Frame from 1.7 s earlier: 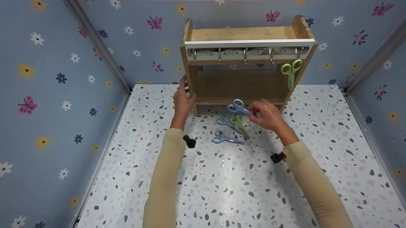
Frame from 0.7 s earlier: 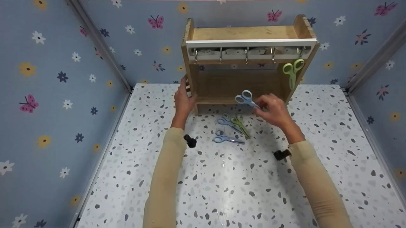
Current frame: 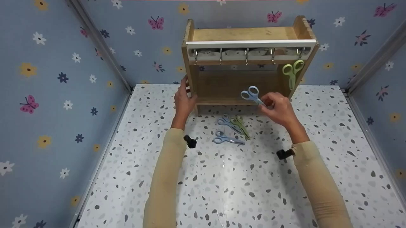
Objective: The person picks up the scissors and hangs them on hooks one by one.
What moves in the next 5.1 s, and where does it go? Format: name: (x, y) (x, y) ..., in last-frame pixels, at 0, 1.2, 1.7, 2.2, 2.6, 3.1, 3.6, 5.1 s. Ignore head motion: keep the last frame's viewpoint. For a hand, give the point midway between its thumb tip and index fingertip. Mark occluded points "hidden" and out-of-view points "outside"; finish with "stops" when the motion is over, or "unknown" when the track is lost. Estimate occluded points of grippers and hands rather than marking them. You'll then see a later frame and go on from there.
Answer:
light blue scissors: (255, 98) (262, 90) (264, 85) (267, 80) (268, 78) stops
right hand: (257, 101) (263, 94) (265, 89) (267, 85) (268, 84) (268, 81) (268, 80) (266, 86)

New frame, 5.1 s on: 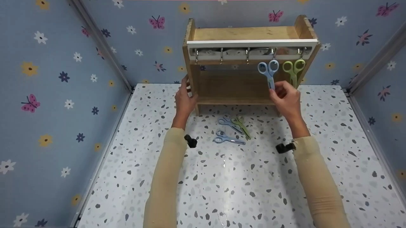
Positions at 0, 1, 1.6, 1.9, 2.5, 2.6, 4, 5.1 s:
right hand: (267, 86) (267, 90) (264, 92) (263, 92) (264, 92) (264, 92) (258, 99) (251, 107)

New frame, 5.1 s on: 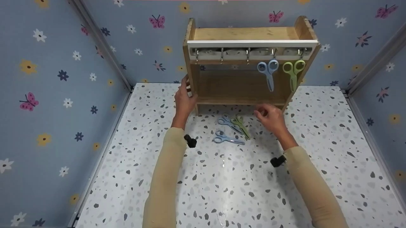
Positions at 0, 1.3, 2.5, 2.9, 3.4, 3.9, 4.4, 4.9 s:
right hand: (251, 108) (242, 111) (233, 119) (232, 123) (228, 129) (228, 134) (228, 137) (228, 137)

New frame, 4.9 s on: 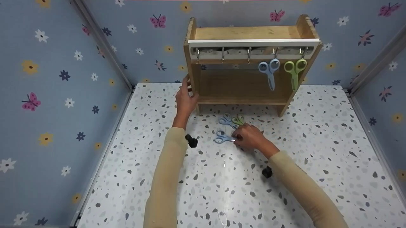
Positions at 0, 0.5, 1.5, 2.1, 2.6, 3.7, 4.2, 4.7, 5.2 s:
light blue scissors: (228, 139) (228, 139) (228, 140) (228, 140) (229, 140) (230, 135) (232, 131) (232, 128) (233, 126)
right hand: (229, 137) (229, 137) (230, 139) (230, 139) (230, 139) (232, 134) (233, 131) (234, 127) (235, 126)

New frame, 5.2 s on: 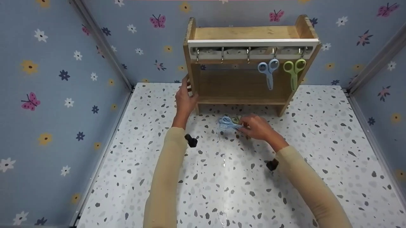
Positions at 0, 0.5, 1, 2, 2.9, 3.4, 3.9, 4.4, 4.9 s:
light blue scissors: (233, 125) (233, 122) (234, 119) (236, 112) (238, 105) (240, 101) (242, 96) (245, 93) (247, 89)
right hand: (235, 126) (235, 123) (236, 119) (238, 113) (242, 107) (244, 103) (246, 99) (248, 96) (250, 93)

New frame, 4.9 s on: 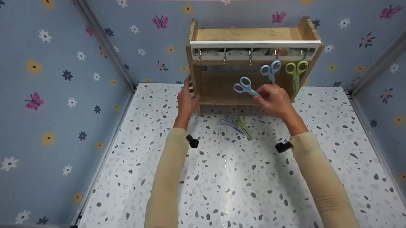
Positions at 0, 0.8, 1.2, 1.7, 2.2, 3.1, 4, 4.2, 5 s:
light blue scissors: (249, 90) (250, 83) (250, 80) (250, 77) stops
right hand: (252, 94) (254, 88) (253, 86) (252, 84) (251, 84) (248, 83) (247, 84) (247, 85) (246, 89)

